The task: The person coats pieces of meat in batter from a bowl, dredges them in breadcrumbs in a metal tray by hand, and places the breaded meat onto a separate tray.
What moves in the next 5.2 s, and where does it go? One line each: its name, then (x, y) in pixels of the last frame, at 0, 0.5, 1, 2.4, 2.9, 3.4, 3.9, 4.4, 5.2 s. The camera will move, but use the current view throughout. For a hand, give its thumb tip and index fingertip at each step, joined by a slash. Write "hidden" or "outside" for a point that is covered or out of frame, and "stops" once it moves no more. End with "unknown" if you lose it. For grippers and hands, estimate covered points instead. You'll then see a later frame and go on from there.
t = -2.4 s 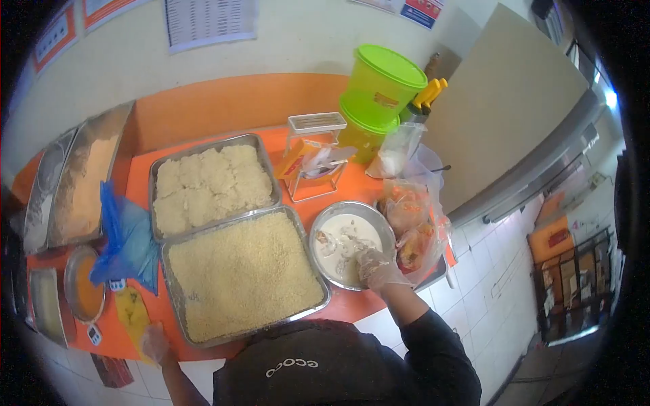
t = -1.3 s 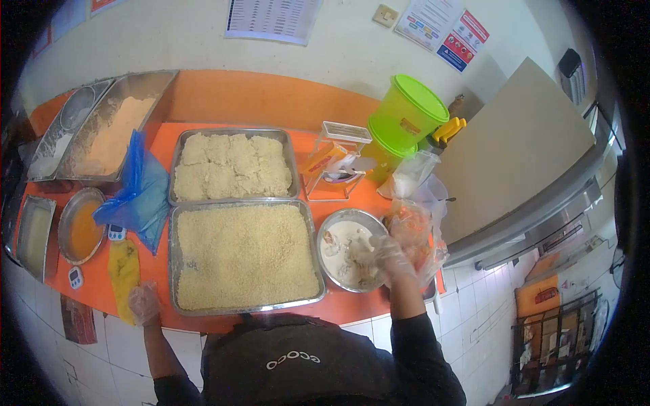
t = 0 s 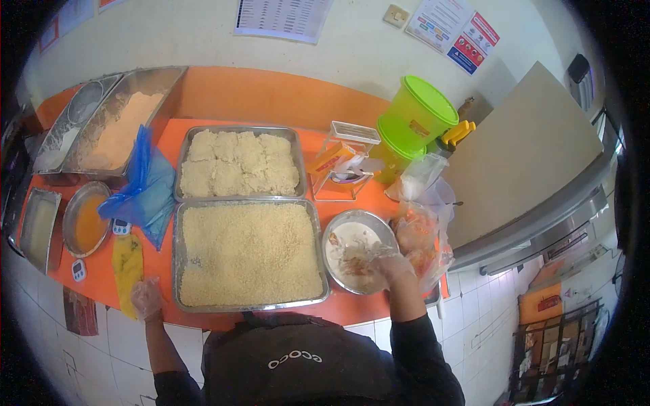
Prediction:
battered meat piece: (359, 264) (352, 266) (367, 262) (366, 263) (363, 249) (368, 253) (370, 256) (375, 250) (302, 249)
left hand: (154, 281)/(152, 284) (150, 281)/(148, 282) (152, 280)/(150, 283) (153, 281)/(150, 281) (151, 282)/(149, 283) (155, 281)/(150, 283) (155, 281)/(151, 282) (152, 280)/(152, 284) (145, 274)/(128, 262)
right hand: (375, 250)/(376, 249) (356, 262)/(352, 253) (383, 243)/(376, 235) (374, 250)/(368, 243) (370, 261)/(372, 251) (370, 248)/(369, 245) (386, 244)/(381, 235) (397, 244)/(390, 230) (304, 249)/(289, 237)

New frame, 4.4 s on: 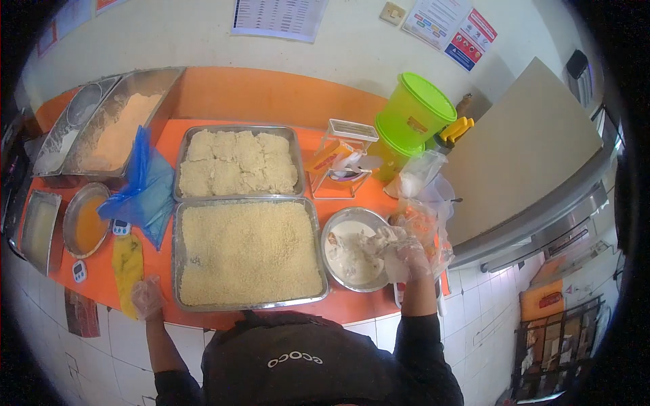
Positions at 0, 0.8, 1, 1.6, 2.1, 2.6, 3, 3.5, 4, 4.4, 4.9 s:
battered meat piece: (374, 247) (299, 246) (277, 270) (284, 293) (266, 266) (260, 257) (258, 253) (257, 252) (234, 263) stops
left hand: (152, 280)/(152, 284) (145, 273)/(128, 262) (126, 266)/(105, 263) (310, 233)/(330, 225) (315, 255)/(322, 246) (150, 292)/(165, 300) (161, 275)/(169, 291) (174, 265)/(174, 273) (174, 281)/(174, 268) (220, 299)/(192, 262) (219, 279)/(209, 232)
right hand: (396, 241)/(389, 227) (302, 246)/(286, 235) (276, 283)/(266, 263) (389, 230)/(347, 206) (293, 219)/(281, 196) (251, 255)/(249, 246) (257, 239)/(260, 231) (268, 243)/(268, 241) (332, 245)/(338, 237) (376, 259)/(382, 238) (379, 271)/(387, 251)

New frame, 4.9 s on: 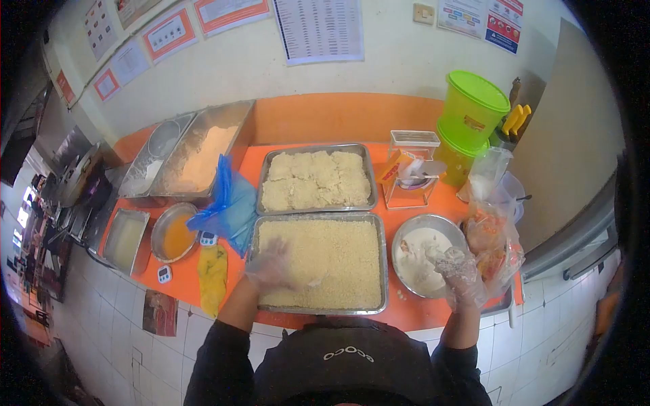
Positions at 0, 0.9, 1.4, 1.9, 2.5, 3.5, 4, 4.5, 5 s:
left hand: (294, 283)/(287, 241) (329, 272)/(324, 244) (338, 254)/(323, 229) (318, 251)/(300, 228) (331, 276)/(316, 271) (293, 288)/(277, 268) (331, 266)/(313, 242) (344, 247)/(328, 222) (318, 240)/(298, 217)
right hand: (441, 275)/(451, 254) (447, 272)/(452, 256) (438, 266)/(445, 249) (450, 269)/(457, 254) (446, 250)/(445, 248) (469, 233)/(445, 229) (474, 235)/(448, 231) (471, 234)/(444, 229) (478, 234)/(450, 218)

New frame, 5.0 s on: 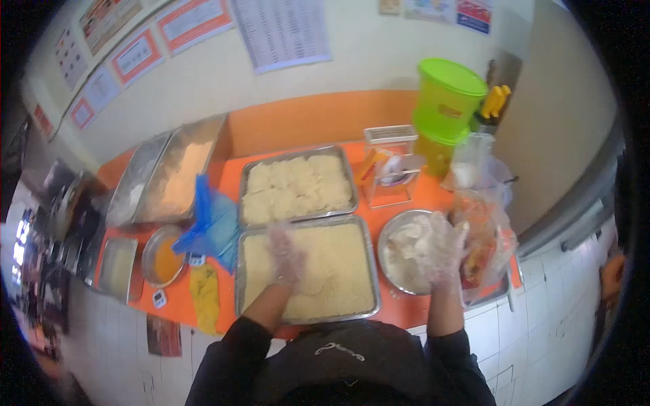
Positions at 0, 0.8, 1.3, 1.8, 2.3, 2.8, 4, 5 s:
battered meat piece: (313, 279) (313, 279) (313, 279) (313, 279) (313, 279) (302, 275) (257, 202) (258, 209)
left hand: (303, 249)/(280, 228) (410, 274)/(423, 270) (403, 295)/(407, 286) (402, 299)/(402, 297) (366, 285)/(360, 284) (291, 272)/(291, 278) (249, 196)/(256, 185) (225, 242)/(227, 231)
right hand: (465, 226)/(435, 212) (473, 237)/(450, 212) (476, 236)/(458, 213) (461, 230)/(444, 214) (444, 220)/(420, 209) (450, 236)/(429, 228) (464, 248)/(448, 238) (431, 258)/(432, 257)

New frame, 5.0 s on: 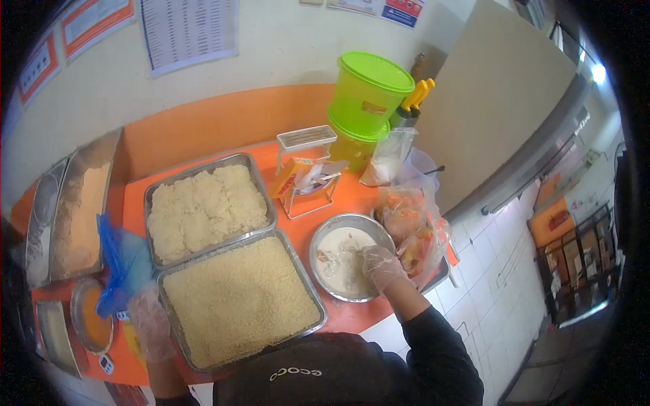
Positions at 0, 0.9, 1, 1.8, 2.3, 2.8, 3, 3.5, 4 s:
left hand: (149, 298)/(146, 284) (177, 358)/(164, 351) (174, 356)/(168, 353) (161, 355)/(176, 359) (158, 358)/(171, 359) (162, 356)/(170, 356) stops
right hand: (368, 261)/(368, 259) (379, 244)/(373, 241) (372, 240)/(365, 235) (352, 256)/(351, 248) (362, 253)/(358, 244) (372, 263)/(365, 253) (356, 261)/(352, 256) (378, 248)/(371, 240) (363, 277)/(357, 267)

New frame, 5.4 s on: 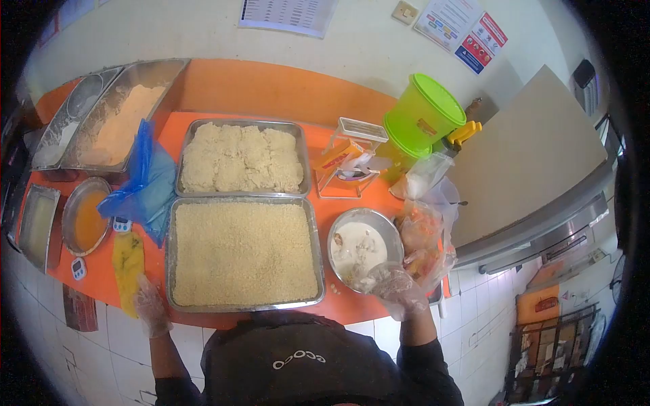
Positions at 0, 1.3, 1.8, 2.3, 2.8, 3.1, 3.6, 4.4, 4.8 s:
battered meat piece: (361, 279) (251, 275) (251, 275) (251, 275) hidden hidden hidden hidden hidden
left hand: (146, 280)/(154, 282) (165, 267)/(158, 254) (239, 291)/(210, 256) (236, 284)/(221, 257) (292, 269)/(278, 231) (275, 251)/(263, 220) (284, 240)/(267, 208) (265, 282)/(259, 280) (265, 257)/(260, 255)
right hand: (386, 278)/(380, 268) (389, 273)/(386, 253) (374, 279)/(382, 260) (391, 280)/(395, 264) (381, 280)/(383, 269) (391, 279)/(395, 265) (389, 276)/(395, 258) (378, 273)/(376, 264) (376, 270)/(377, 258)

